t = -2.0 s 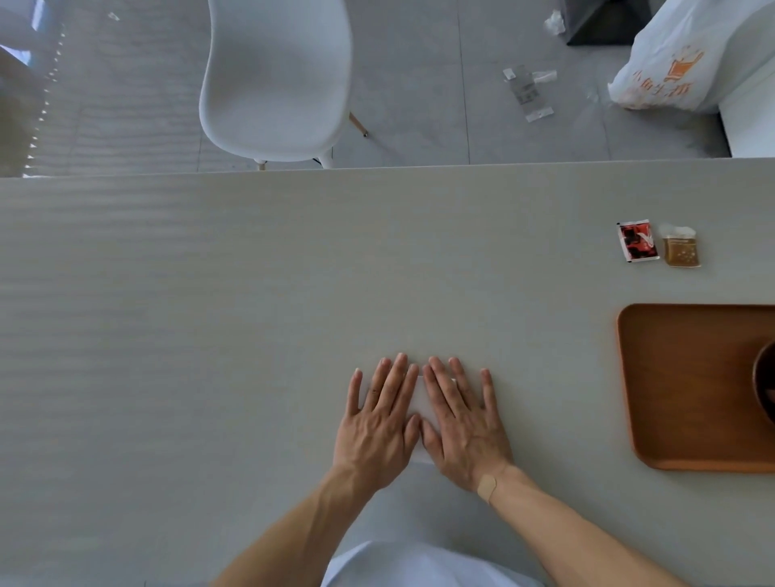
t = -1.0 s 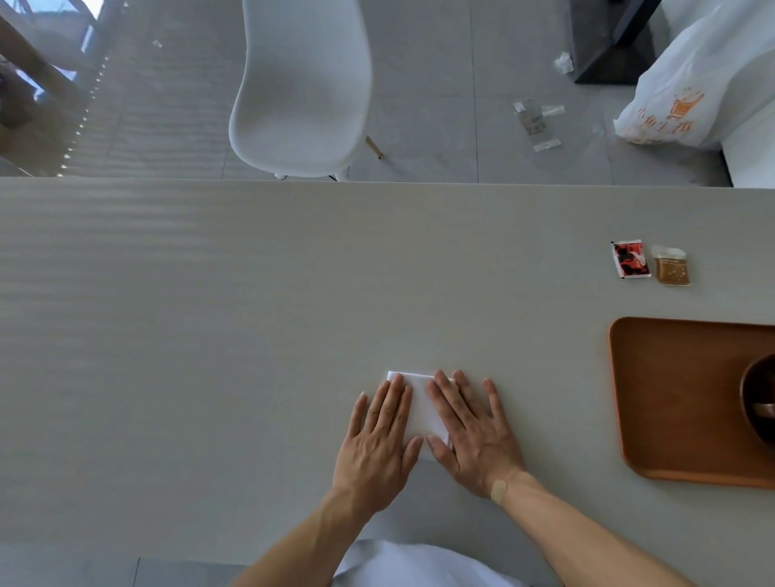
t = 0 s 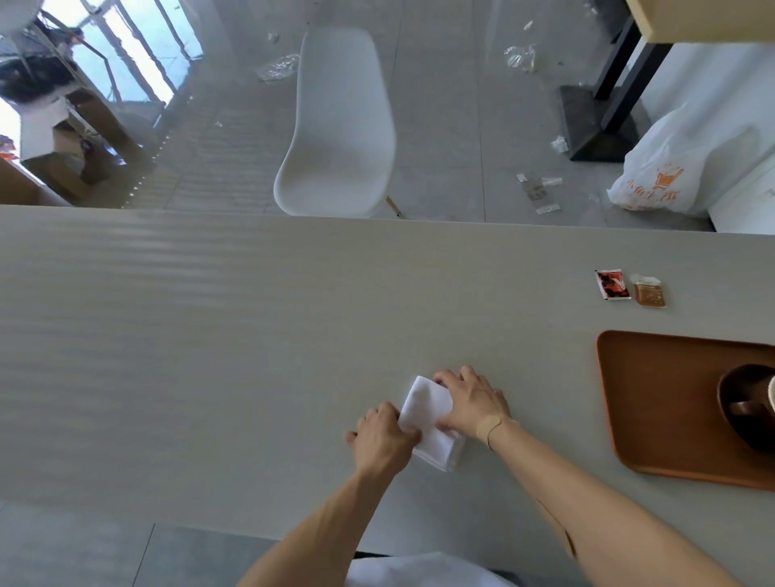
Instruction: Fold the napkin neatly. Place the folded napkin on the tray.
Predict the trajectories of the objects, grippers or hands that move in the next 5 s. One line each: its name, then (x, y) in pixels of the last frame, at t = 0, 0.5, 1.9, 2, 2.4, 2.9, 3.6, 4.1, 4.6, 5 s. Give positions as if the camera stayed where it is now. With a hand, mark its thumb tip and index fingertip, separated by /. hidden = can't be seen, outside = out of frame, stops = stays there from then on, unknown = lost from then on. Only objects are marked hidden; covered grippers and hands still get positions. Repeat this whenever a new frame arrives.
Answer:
white folded napkin: (431, 421) (441, 438) (623, 487) (643, 482) (652, 448) (638, 429) stops
left hand: (412, 432)/(399, 425) (417, 431)/(414, 419) (598, 485)/(597, 468) (619, 482)/(616, 464) (645, 456)/(631, 425) (644, 449)/(631, 412) (656, 436)/(637, 396) (652, 438)/(632, 395) (628, 478)/(627, 431) (626, 480)/(632, 432)
right hand: (441, 421)/(438, 384) (456, 441)/(460, 423) (683, 508)/(688, 461) (704, 500)/(707, 454) (710, 476)/(707, 423) (692, 451)/(690, 405) (668, 433)/(661, 395) (663, 438)/(667, 393) (682, 496)/(688, 439) (684, 497)/(680, 435)

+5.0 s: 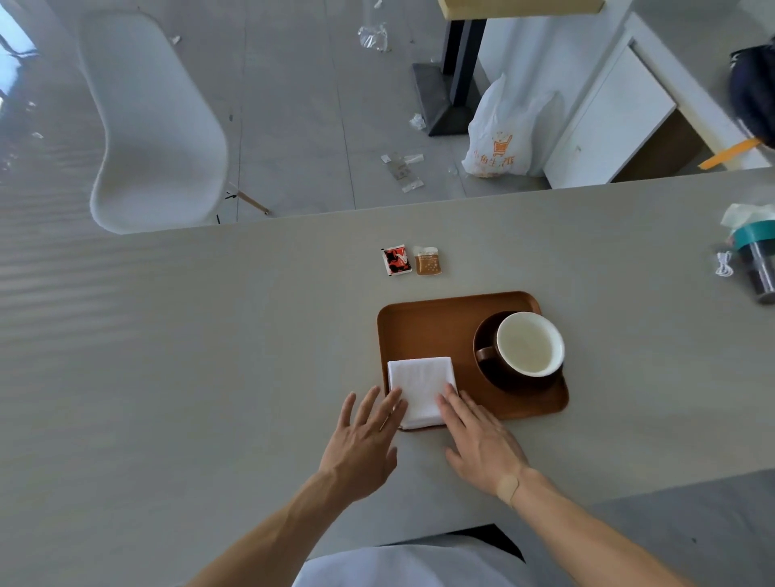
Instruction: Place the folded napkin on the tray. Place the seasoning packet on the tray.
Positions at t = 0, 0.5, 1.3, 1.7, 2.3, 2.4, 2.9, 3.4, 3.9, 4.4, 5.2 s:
red and black seasoning packet: (396, 259) (396, 259) (397, 259) (397, 263) (394, 268) (393, 271) (394, 310) (401, 335) stops
clear packet of brown seasoning: (426, 260) (426, 260) (426, 260) (426, 261) (438, 264) (439, 269) (443, 302) (438, 331) (430, 328) stops
left hand: (396, 443)/(401, 397) (396, 362)/(397, 353) (395, 260)/(384, 240) (401, 260)/(390, 244) (383, 260)/(386, 257) (383, 263)/(386, 261) (385, 299)/(388, 295) (396, 319)/(399, 319) (402, 315)/(396, 309) (401, 325)/(397, 314) (407, 341)/(403, 314)
right hand: (444, 445)/(440, 390) (433, 345)/(434, 341) (430, 257)/(424, 234) (422, 265)/(425, 246) (443, 260)/(438, 256) (445, 264)/(439, 259) (448, 298)/(444, 297) (440, 318)/(436, 320) (428, 311)/(426, 308) (428, 318)/(419, 303) (433, 336)/(423, 310)

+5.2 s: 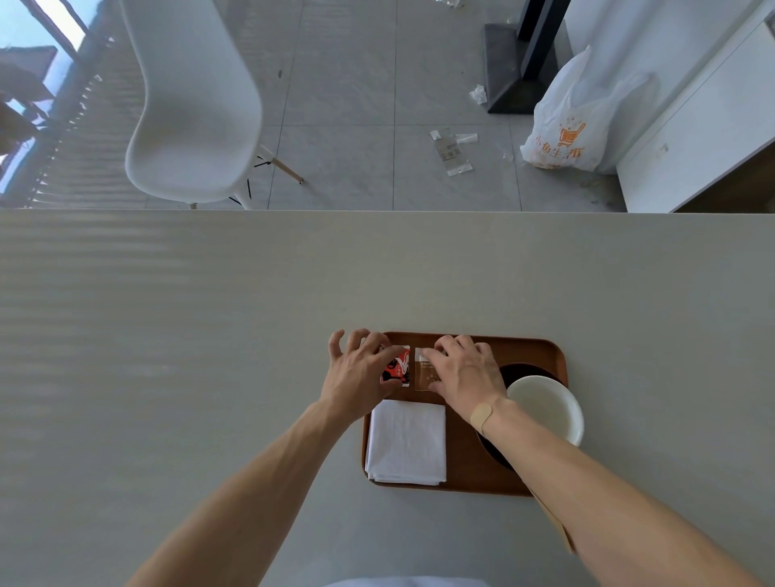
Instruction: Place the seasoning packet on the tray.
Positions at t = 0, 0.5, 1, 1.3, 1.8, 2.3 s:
left hand: (399, 379)/(401, 346) (401, 380)/(401, 347) (400, 380)/(399, 346) (381, 377)/(377, 362) (362, 463)/(363, 464) (360, 466)/(362, 468)
right hand: (429, 378)/(424, 345) (431, 375)/(424, 343) (427, 374)/(423, 341) (470, 357)/(472, 330) (566, 485)/(567, 451) (567, 483)/(565, 451)

